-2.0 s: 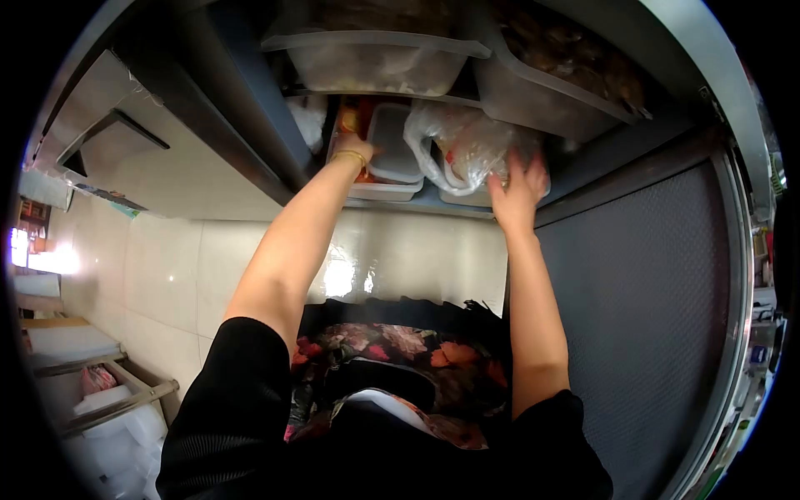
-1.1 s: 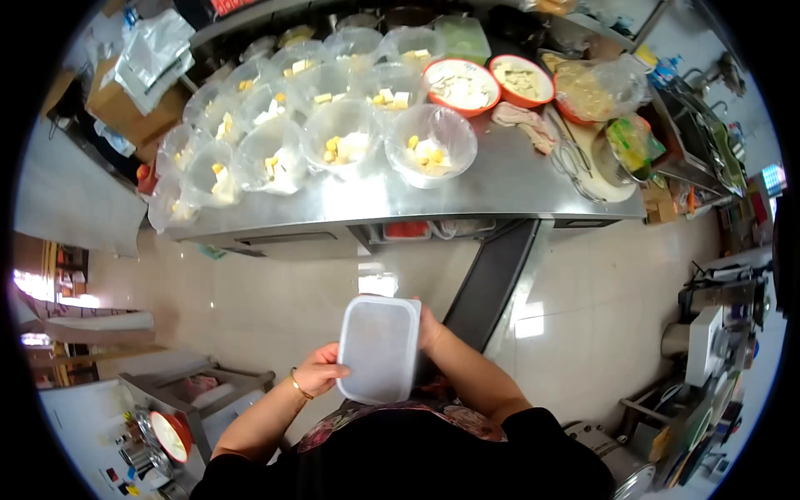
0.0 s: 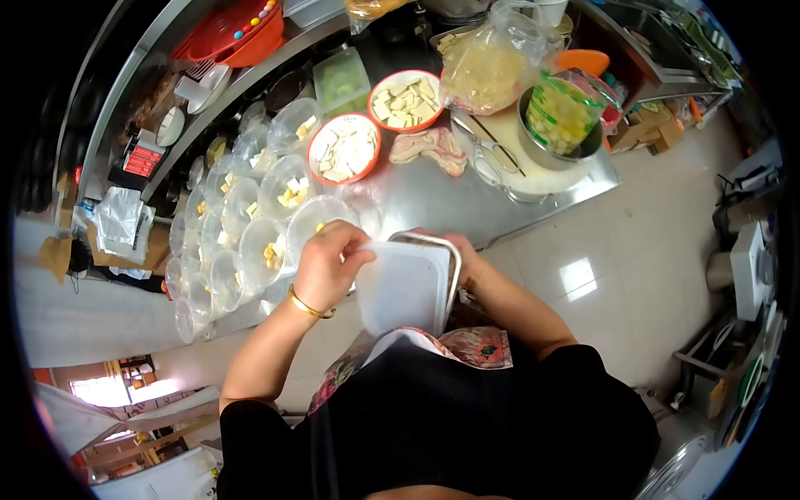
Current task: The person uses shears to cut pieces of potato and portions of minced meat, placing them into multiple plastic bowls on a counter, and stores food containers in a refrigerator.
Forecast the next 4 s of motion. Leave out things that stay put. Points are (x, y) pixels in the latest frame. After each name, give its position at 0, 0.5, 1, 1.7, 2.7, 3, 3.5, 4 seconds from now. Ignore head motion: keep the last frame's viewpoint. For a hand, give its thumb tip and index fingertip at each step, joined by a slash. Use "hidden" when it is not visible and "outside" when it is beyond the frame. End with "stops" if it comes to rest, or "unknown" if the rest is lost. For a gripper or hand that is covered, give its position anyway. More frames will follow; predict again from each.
metal tray of minced meat: (425, 281) (479, 230) (428, 206) (309, 209) (333, 225) (326, 226) (289, 231) (278, 237)
translucent plastic lid: (402, 287) (395, 160) (397, 177) (400, 206) stops
metal kitchen shears: (492, 149) (492, 149) (492, 149) (435, 182) (385, 249) (382, 232) (357, 211) (342, 194)
left hand: (368, 253)/(361, 245) (358, 155)/(353, 155) (382, 226)/(399, 217) (302, 253)/(299, 228) (311, 269)/(321, 242) (313, 268)/(325, 242) (283, 269)/(285, 250) (272, 273)/(276, 255)
right hand: (432, 235)/(399, 237) (497, 202)/(482, 193) (461, 158)/(447, 157) (439, 193)/(406, 167) (397, 257)/(363, 237) (401, 237)/(363, 219) (368, 209)/(334, 193) (343, 196)/(316, 182)

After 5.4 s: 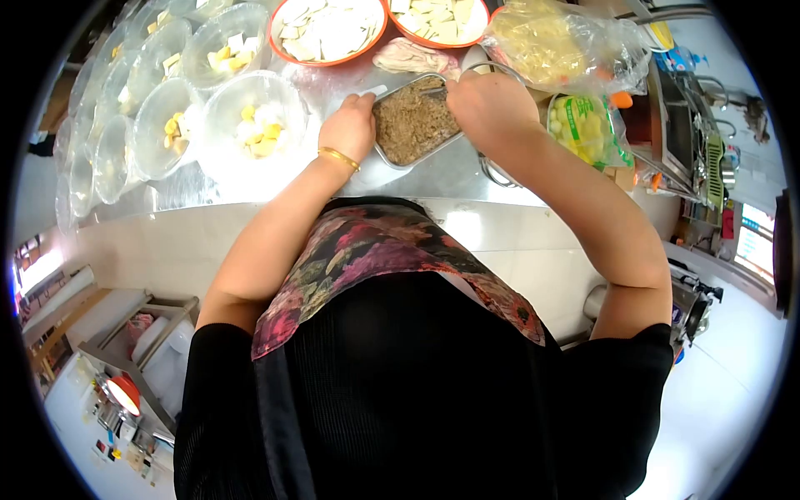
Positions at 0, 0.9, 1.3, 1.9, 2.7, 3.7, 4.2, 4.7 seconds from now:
metal kitchen shears: (455, 85) (450, 69) (453, 70) (472, 96) (477, 121) (275, 147) (281, 141) (245, 83)
chunk of minced meat: hidden hidden hidden hidden (352, 93) (234, 124) (237, 138) (212, 74)
left hand: (367, 112)/(372, 99) (365, 98)/(375, 88) (363, 98)/(375, 80) (400, 92)/(418, 77) (352, 95)/(361, 74) (221, 134)/(214, 132) (213, 145)/(222, 135) (188, 81)/(194, 75)
right hand: (473, 108)/(470, 109) (466, 89)/(452, 81) (473, 82)/(441, 74) (498, 107)/(479, 97) (465, 134)/(470, 118) (254, 165)/(296, 158) (264, 161)/(308, 162) (218, 109)/(267, 90)

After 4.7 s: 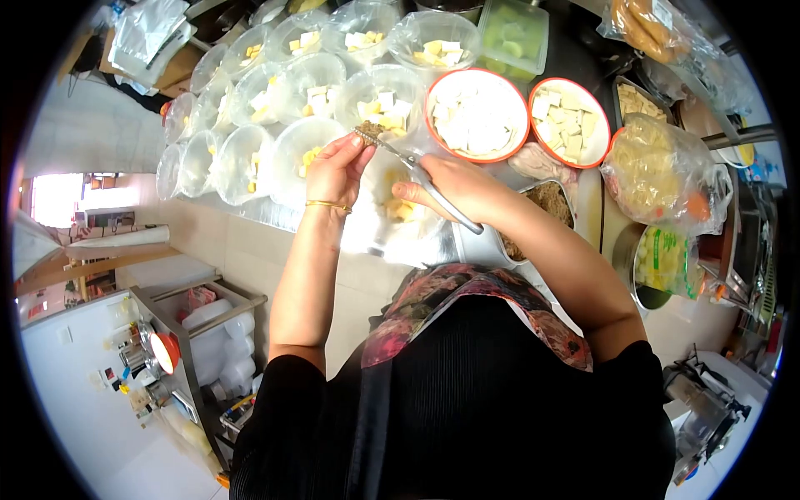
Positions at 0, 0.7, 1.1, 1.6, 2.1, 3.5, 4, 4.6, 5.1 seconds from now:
metal kitchen shears: (418, 172) (430, 134) (476, 148) (583, 230) (585, 230) (580, 224) (576, 233) (577, 228) (493, 89)
chunk of minced meat: (369, 131) (312, 173) (312, 173) (312, 173) (312, 173) (312, 173) (312, 173) (312, 173) hidden
chunk of minced meat: hidden hidden hidden hidden hidden hidden hidden (521, 183) (430, 37)
left hand: (354, 139)/(358, 134) (349, 103)/(347, 96) (376, 110)/(374, 106) (319, 143)/(312, 122) (497, 217)/(491, 193) (494, 208)/(494, 196) (540, 227)/(558, 199) (512, 175)/(515, 169) (422, 31)/(423, 34)
right hand: (395, 194)/(431, 181) (407, 141)/(448, 149) (458, 162)/(486, 168) (578, 248)/(591, 228) (605, 243)/(602, 241) (598, 226)/(581, 213) (589, 242)/(578, 221) (574, 248)/(576, 226) (471, 92)/(483, 92)

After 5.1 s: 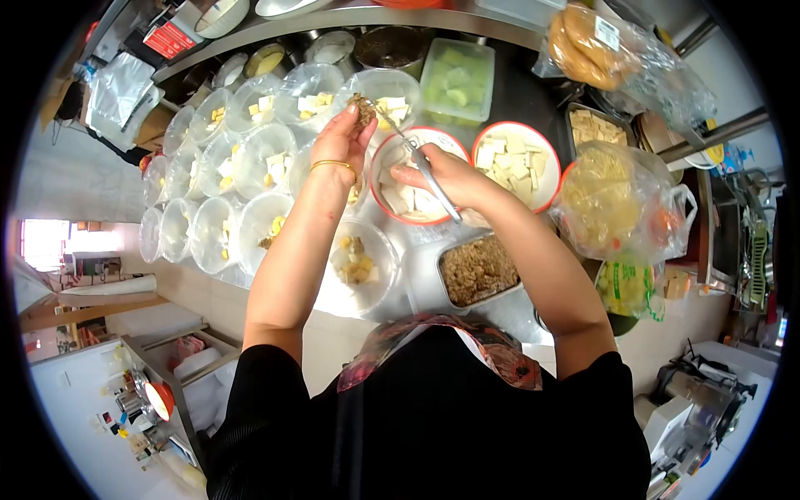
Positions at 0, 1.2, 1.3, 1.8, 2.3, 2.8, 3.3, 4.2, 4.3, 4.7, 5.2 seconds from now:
metal kitchen shears: (420, 160) (391, 125) (371, 119) (323, 109) (303, 128) (277, 165) (282, 156) (528, 297) (528, 296) (523, 287) (523, 283)
chunk of minced meat: (361, 110) (353, 102) (337, 92) (296, 95) (270, 120) (250, 157) hidden hidden hidden hidden hidden
left hand: (352, 106)/(355, 107) (342, 97)/(347, 95) (328, 94)/(333, 91) (290, 95)/(295, 95) (265, 120)/(270, 110) (242, 162)/(241, 158) (214, 226)/(214, 219) (446, 259)/(440, 234) (445, 259)/(438, 239) stops
right hand: (393, 173)/(416, 160) (366, 131)/(398, 137) (342, 128)/(381, 135) (300, 122)/(338, 121) (281, 146)/(321, 137) (263, 186)/(298, 173) (296, 160)/(294, 153) (553, 302)/(550, 301) (548, 302)/(546, 299) (545, 297)/(541, 299) (540, 285)/(524, 278)

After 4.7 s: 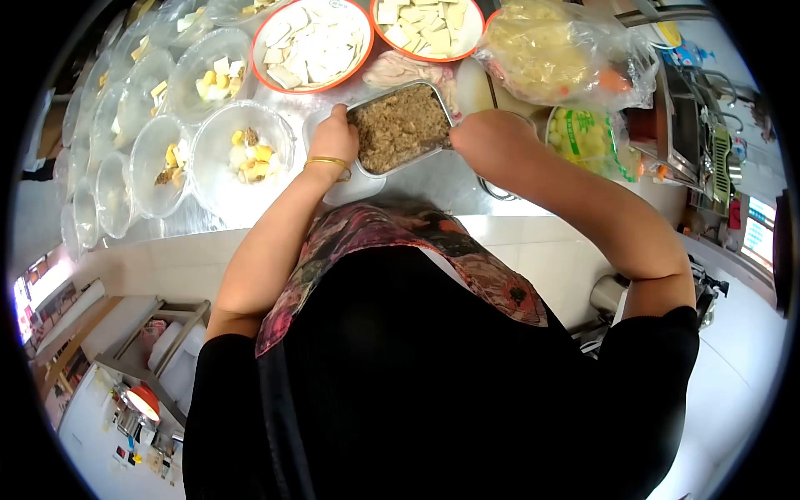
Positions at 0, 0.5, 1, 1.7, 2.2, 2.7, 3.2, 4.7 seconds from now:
metal kitchen shears: (452, 140) (453, 139) (456, 146) (460, 146) (466, 132) (215, 119) (82, 177) (86, 129)
chunk of minced meat: hidden hidden hidden hidden (376, 101) (122, 127) (69, 173) (84, 111)
left hand: (349, 127)/(344, 118) (349, 127)/(344, 116) (347, 126)/(343, 116) (395, 149)/(414, 134) (360, 92)/(368, 87) (110, 142)/(117, 124) (64, 181)/(70, 170) (77, 116)/(82, 111)
right hand: (484, 149)/(479, 152) (475, 139)/(454, 133) (478, 147)/(448, 136) (482, 154)/(472, 147) (472, 156)/(469, 136) (211, 155)/(226, 126) (75, 196)/(98, 183) (72, 153)/(101, 128)

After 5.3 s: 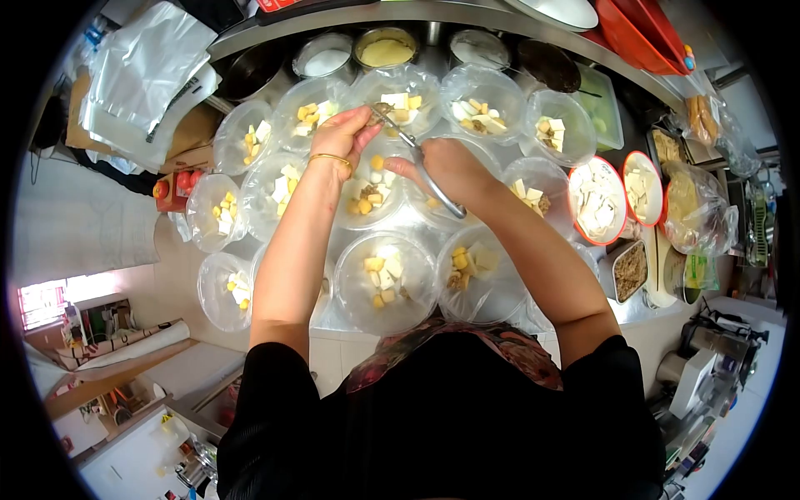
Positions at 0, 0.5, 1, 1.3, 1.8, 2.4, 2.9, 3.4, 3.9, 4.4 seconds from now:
metal kitchen shears: (416, 152) (495, 164) (660, 271) (662, 288) (648, 283) (641, 283) (647, 287) (655, 284) (656, 272) (332, 315)
chunk of minced meat: hidden hidden hidden hidden hidden hidden hidden (641, 258) (485, 266) (279, 281)
left hand: (365, 108)/(367, 109) (314, 100)/(306, 97) (529, 189)/(535, 180) (615, 273)/(621, 260) (611, 255)/(616, 244) (612, 252)/(617, 242) (622, 266)/(634, 259) (645, 256)/(644, 248) (478, 281)/(481, 229) (273, 287)/(277, 280)
right hand: (389, 169)/(434, 174) (459, 150)/(486, 160) (654, 285)/(662, 271) (671, 299)/(670, 295) (654, 294)/(652, 292) (647, 296)/(645, 282) (652, 297)/(654, 281) (657, 301)/(659, 283) (657, 280)/(656, 259) (347, 342)/(340, 320)

